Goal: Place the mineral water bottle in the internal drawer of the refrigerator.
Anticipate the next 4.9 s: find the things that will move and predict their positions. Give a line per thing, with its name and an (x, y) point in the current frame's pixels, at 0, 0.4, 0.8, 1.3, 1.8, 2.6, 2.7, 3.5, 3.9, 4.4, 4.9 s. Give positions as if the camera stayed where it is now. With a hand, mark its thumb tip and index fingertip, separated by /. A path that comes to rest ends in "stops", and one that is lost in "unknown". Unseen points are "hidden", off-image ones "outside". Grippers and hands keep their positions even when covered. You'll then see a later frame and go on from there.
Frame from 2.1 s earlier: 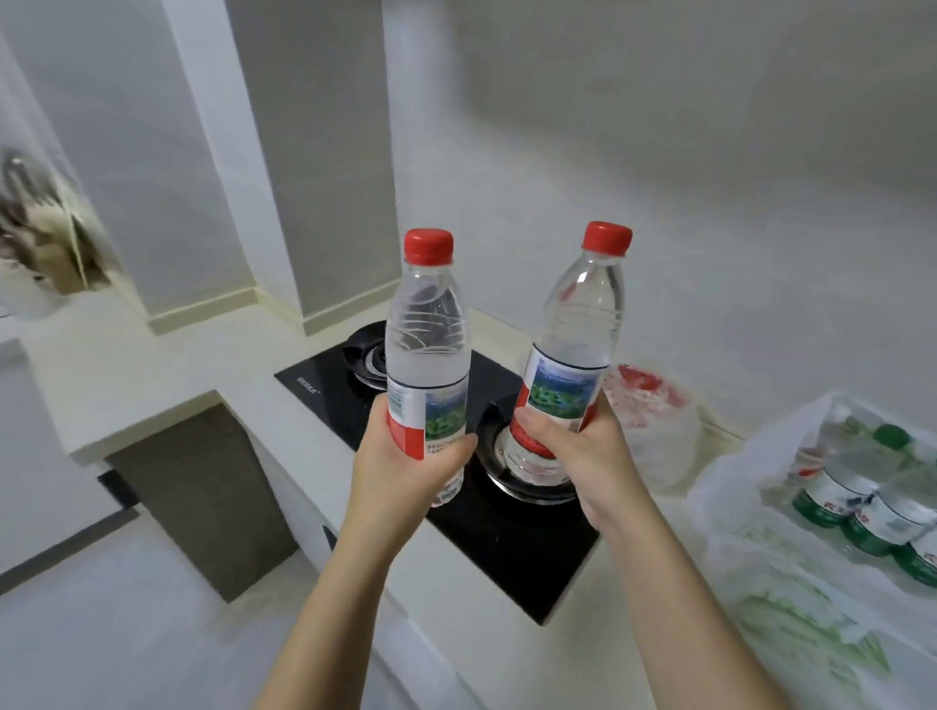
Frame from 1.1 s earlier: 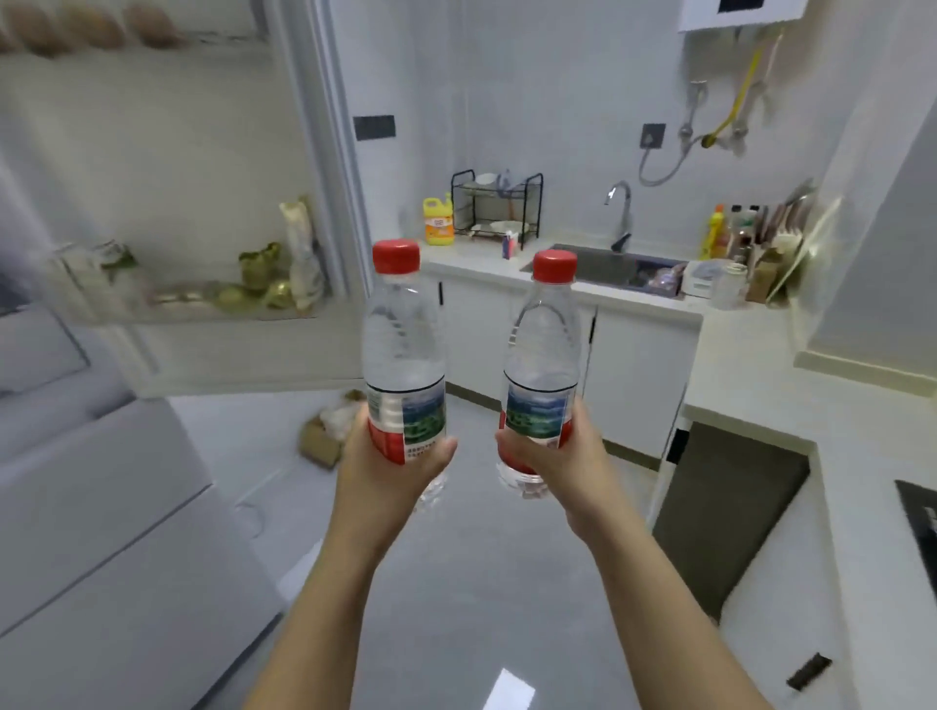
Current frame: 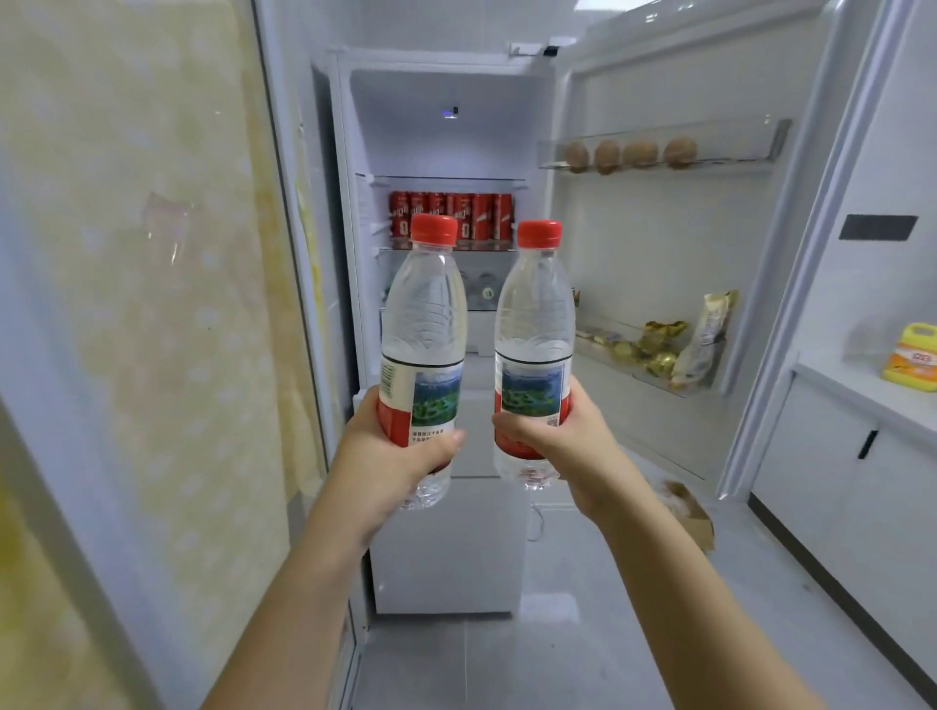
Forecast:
red-capped water bottle: (423, 366) (421, 357) (425, 339) (404, 323) (400, 315) (416, 329) (416, 330) (423, 331) stops
red-capped water bottle: (533, 359) (531, 358) (533, 332) (484, 310) (449, 295) (461, 304) (462, 306) (458, 310) (451, 306) (452, 261) (456, 267)
left hand: (469, 435)/(432, 396) (470, 421)/(433, 384) (465, 395)/(437, 366) (434, 353)/(413, 340) (416, 338)/(401, 326) (434, 340)/(420, 336) (433, 341)/(419, 336) (434, 338)/(416, 329) (432, 293)/(429, 289) stops
right hand: (490, 420)/(515, 377) (491, 417)/(510, 370) (495, 390)/(513, 351) (468, 355)/(482, 330) (440, 333)/(452, 317) (451, 335)/(461, 324) (453, 338)/(462, 326) (453, 332)/(469, 325) (457, 292)/(463, 297) (471, 244)/(475, 252) (464, 274)/(470, 269)

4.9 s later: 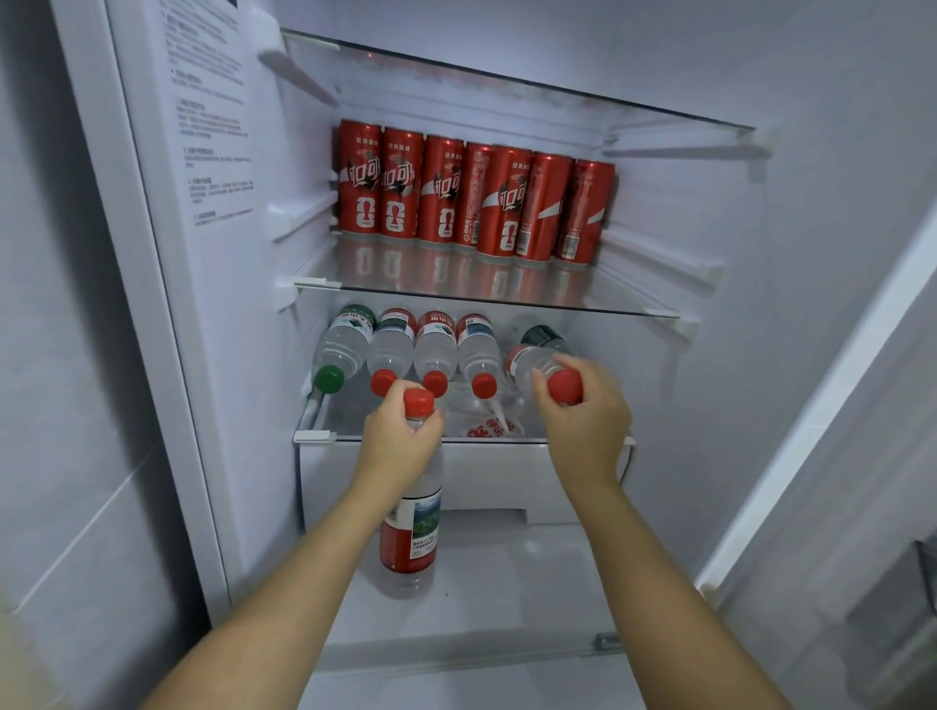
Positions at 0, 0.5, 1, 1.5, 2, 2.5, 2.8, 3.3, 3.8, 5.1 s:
red-capped water bottle: (413, 495) (415, 495) (422, 498) (416, 490) (506, 409) (566, 368) (569, 349) (549, 327) stops
left hand: (440, 407)/(432, 404) (441, 408)/(433, 404) (462, 441)/(446, 420) (441, 549)/(414, 498) (467, 441)/(474, 380) (490, 384)/(474, 324) (480, 393)/(473, 344) (475, 390)/(468, 342) (470, 390)/(468, 346) (469, 395)/(465, 348)
right hand: (537, 372)/(553, 358) (524, 386)/(545, 349) (528, 402)/(549, 347) (401, 418)/(429, 423) (579, 366)/(591, 399) (619, 396)/(611, 409) (596, 375)/(582, 379) (577, 336)/(563, 354) (591, 389)/(601, 389) (556, 432)/(586, 377)

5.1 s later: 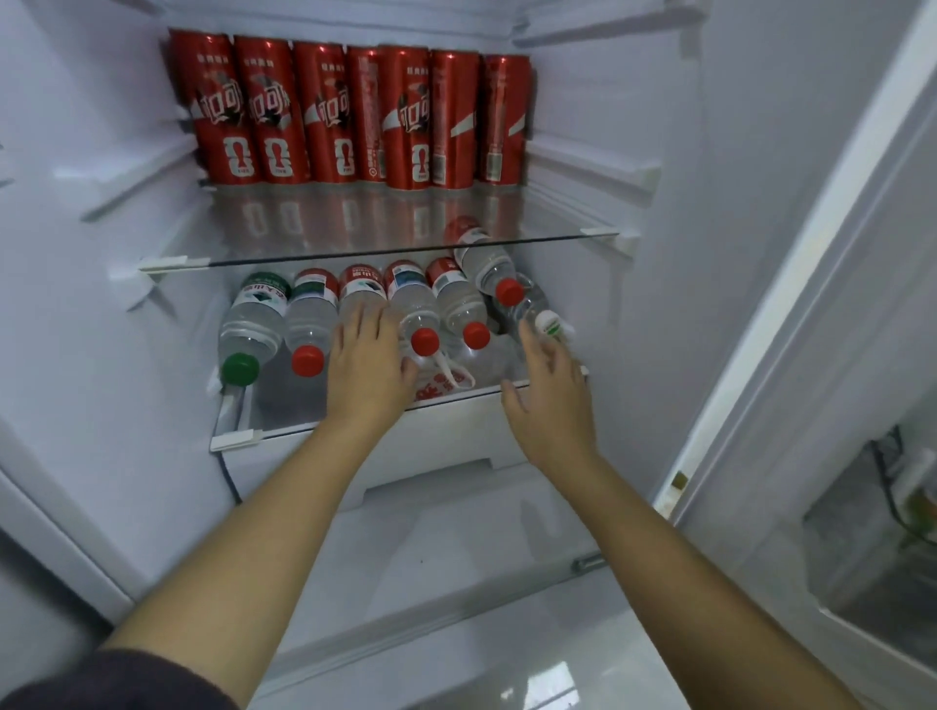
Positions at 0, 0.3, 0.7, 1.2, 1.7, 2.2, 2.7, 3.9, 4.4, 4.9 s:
left hand: (407, 356)/(393, 304) (489, 497)/(474, 430) outside/(686, 676) outside unknown
right hand: (506, 379)/(529, 315) (554, 517)/(572, 447) outside unknown

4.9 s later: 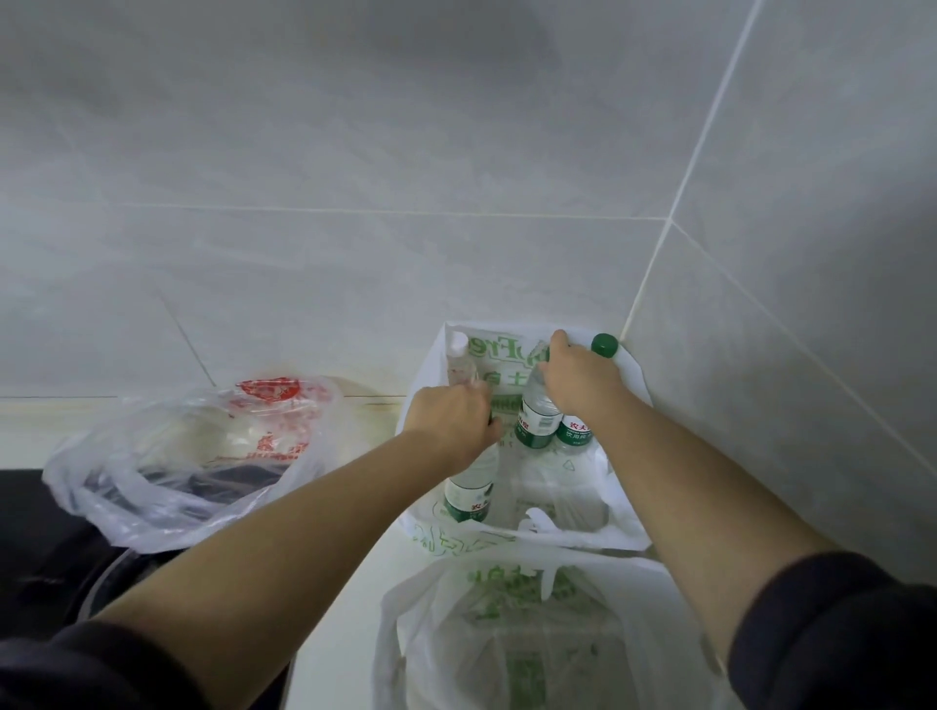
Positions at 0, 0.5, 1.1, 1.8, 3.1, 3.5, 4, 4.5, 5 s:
green-capped water bottle: (471, 468) (463, 470) (466, 466) (470, 457) outside outside outside outside hidden
green-capped water bottle: (540, 405) (541, 412) (550, 471) (551, 465) outside outside outside outside hidden
left hand: (496, 405)/(472, 396) (485, 411)/(471, 378) (488, 421)/(468, 393) (498, 484)/(466, 433) outside outside outside outside unknown
right hand: (556, 367)/(561, 345) (537, 362)/(560, 361) (548, 438)/(571, 441) (509, 486)/(543, 454) outside outside outside outside unknown

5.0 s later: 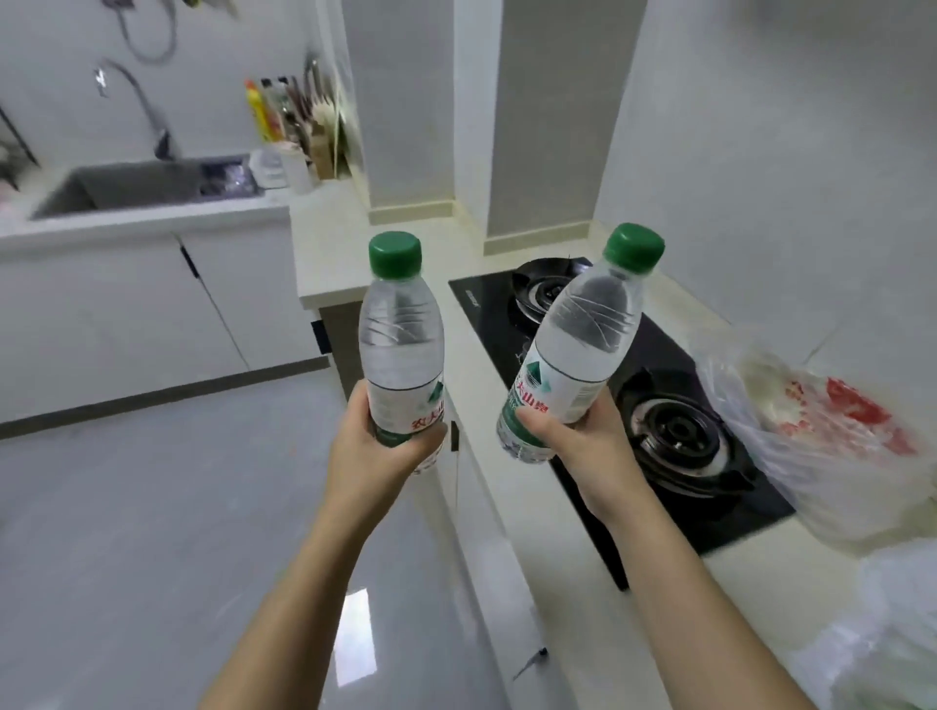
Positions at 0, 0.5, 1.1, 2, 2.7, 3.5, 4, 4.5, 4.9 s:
green-capped water bottle: (401, 356) outside hidden hidden hidden hidden hidden hidden hidden
green-capped water bottle: (575, 348) (109, 352) outside hidden hidden hidden hidden hidden hidden
left hand: (445, 428)/(413, 384) outside unknown
right hand: (511, 416)/(536, 367) (75, 464)/(104, 382) outside unknown

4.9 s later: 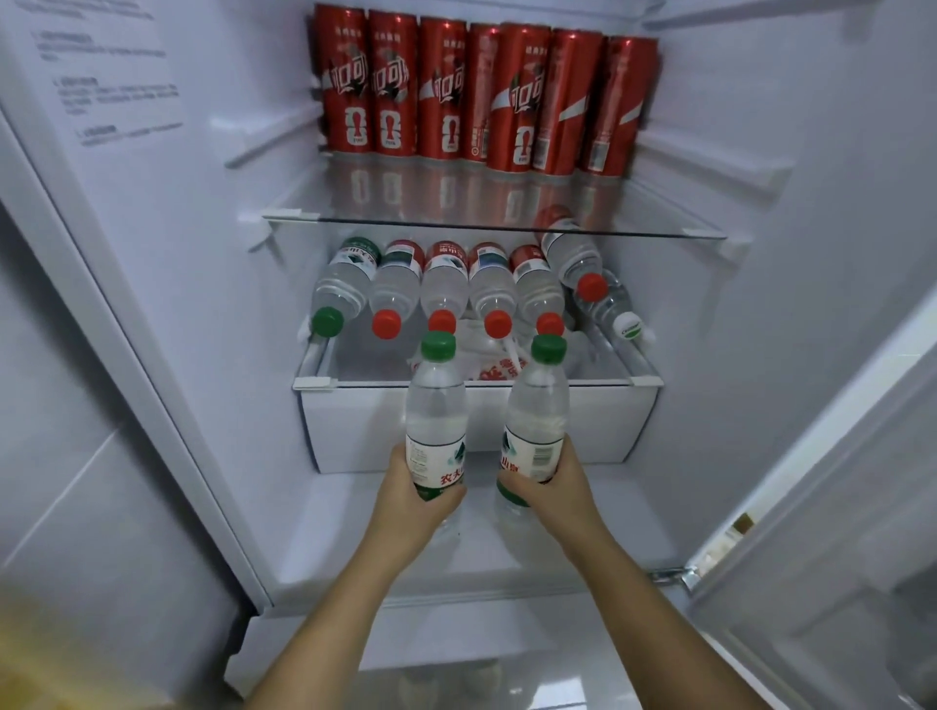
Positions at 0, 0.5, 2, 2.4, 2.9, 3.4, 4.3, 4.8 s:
green-capped water bottle: (436, 425) (439, 438) (433, 441) (432, 443) (432, 439) (434, 440) (438, 488) (483, 402)
green-capped water bottle: (534, 425) (535, 430) (564, 290) (525, 266) (518, 244) stops
left hand: (461, 489)/(432, 447) (466, 364)/(414, 309) (458, 334)/(453, 346) (458, 332)/(453, 344) (461, 332)/(452, 345) (461, 332)/(455, 344) (458, 462)/(395, 419) (476, 391)/(448, 333)
right hand: (500, 476)/(525, 438) (534, 336)/(556, 314) (593, 293)/(606, 279) (525, 286)/(544, 242) (516, 265)/(533, 248) (530, 292)/(560, 263) (560, 435)/(557, 354) (563, 438)/(556, 354)

